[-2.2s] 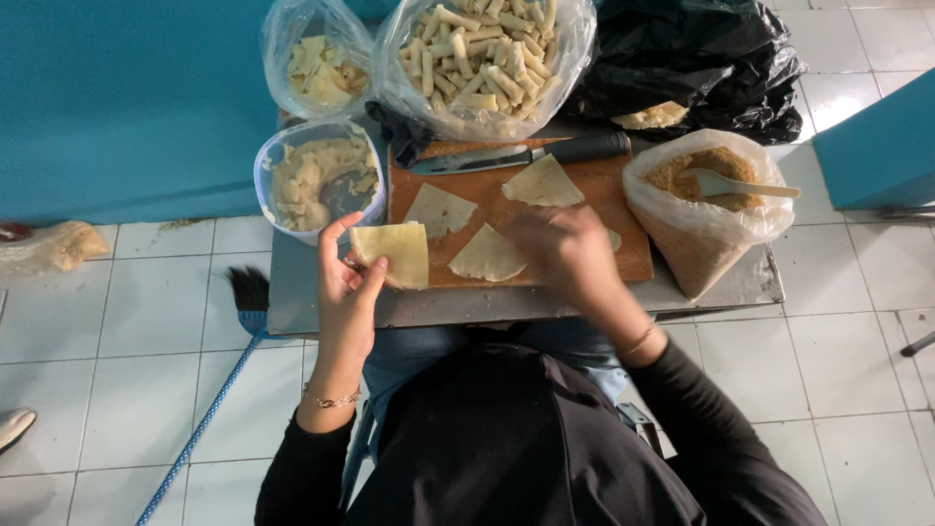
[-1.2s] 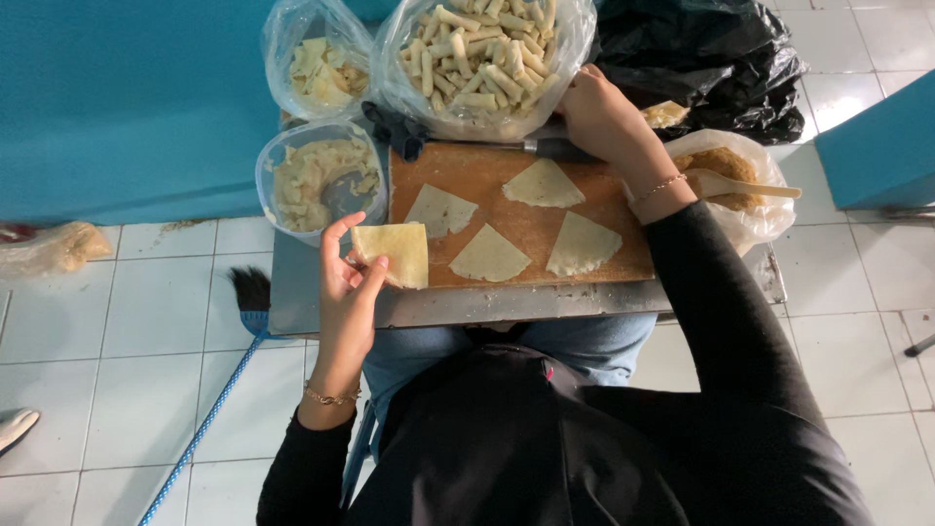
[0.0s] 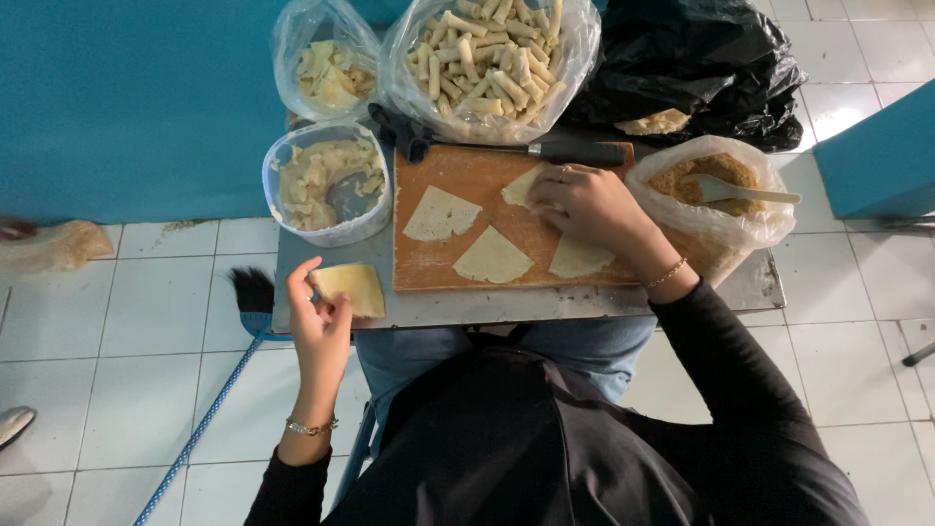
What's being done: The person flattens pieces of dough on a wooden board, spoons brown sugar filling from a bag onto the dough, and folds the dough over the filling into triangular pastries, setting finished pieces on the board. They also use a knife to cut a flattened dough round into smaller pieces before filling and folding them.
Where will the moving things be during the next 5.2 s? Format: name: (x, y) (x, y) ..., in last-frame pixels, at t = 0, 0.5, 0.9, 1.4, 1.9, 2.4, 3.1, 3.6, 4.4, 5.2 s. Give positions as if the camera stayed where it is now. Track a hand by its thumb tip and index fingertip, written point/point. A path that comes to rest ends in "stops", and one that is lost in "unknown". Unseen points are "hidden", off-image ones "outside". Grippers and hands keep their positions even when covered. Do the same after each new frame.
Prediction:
left hand: (347, 296)/(320, 261) (365, 290)/(349, 259) (336, 257)/(220, 164) (352, 255)/(246, 143) (359, 254)/(270, 182) (358, 256)/(274, 179) (344, 244)/(205, 181) (490, 307)/(490, 264) (490, 318)/(490, 279) (538, 317)/(528, 269)
right hand: (537, 213)/(536, 202) (520, 217)/(509, 211) (420, 201)/(405, 192) (373, 215)/(368, 205) (360, 241)/(362, 235) (351, 249)/(356, 243) (520, 265)/(517, 233) (511, 288)/(510, 260) (481, 316)/(488, 263) (627, 236)/(629, 209)

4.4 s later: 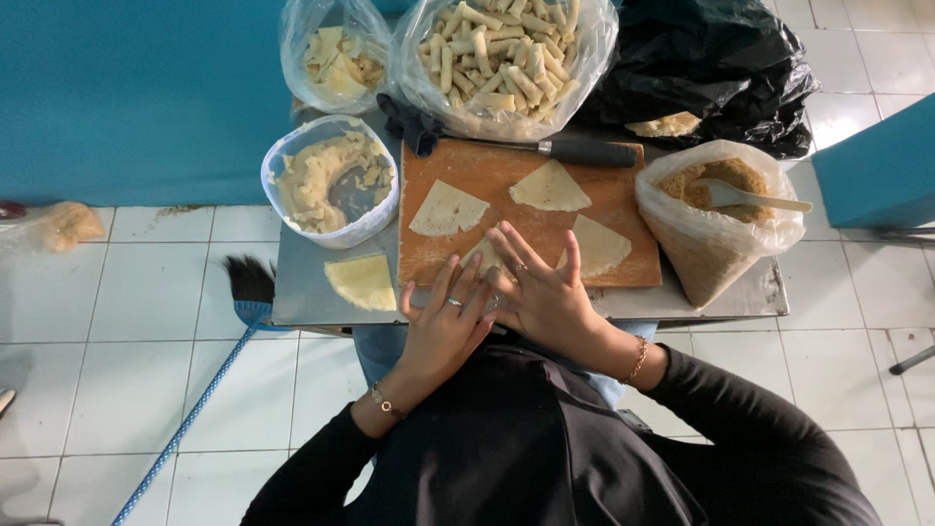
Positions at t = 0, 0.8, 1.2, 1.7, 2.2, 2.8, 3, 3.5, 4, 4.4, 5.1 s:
left hand: (490, 316)/(491, 277) (538, 316)/(530, 267) (572, 321)/(579, 278) (572, 321)/(582, 272) (572, 320)/(581, 274) (585, 309)/(585, 257) (555, 254)/(559, 220) (529, 201)/(535, 202) (531, 210)/(525, 200) (517, 201)/(521, 193) (510, 208)/(510, 204)
right hand: (481, 313)/(490, 260) (630, 238)/(634, 211) (587, 276)/(588, 232) (592, 288)/(592, 259) (566, 296)/(577, 247) (605, 193)/(610, 176) (587, 181)/(581, 151) (600, 170)/(609, 150) (606, 174)/(615, 155) (603, 173)/(612, 154) (585, 181)/(572, 164)

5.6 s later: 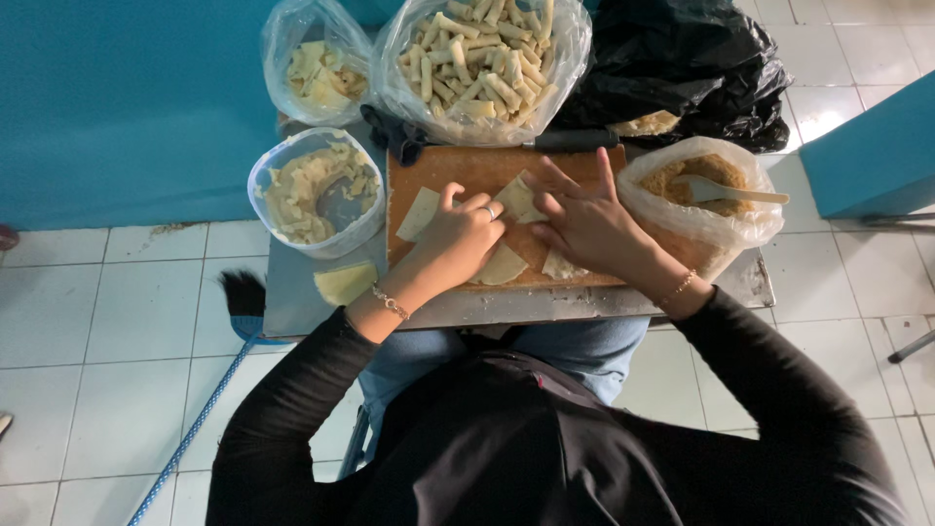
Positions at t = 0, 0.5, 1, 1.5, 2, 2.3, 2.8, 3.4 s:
left hand: (492, 239)/(491, 241) (499, 243)/(506, 228) (493, 248)/(492, 244) (472, 245)/(491, 220) (460, 307)/(470, 271) (461, 305)/(472, 272) (433, 267)/(443, 229) (434, 269)/(442, 231)
right hand: (538, 231)/(535, 195) (527, 226)/(526, 183) (517, 255)/(531, 210) (540, 229)/(546, 186) (472, 326)/(486, 269) (502, 264)/(498, 226) (451, 222)/(448, 195) (448, 240)/(432, 194)

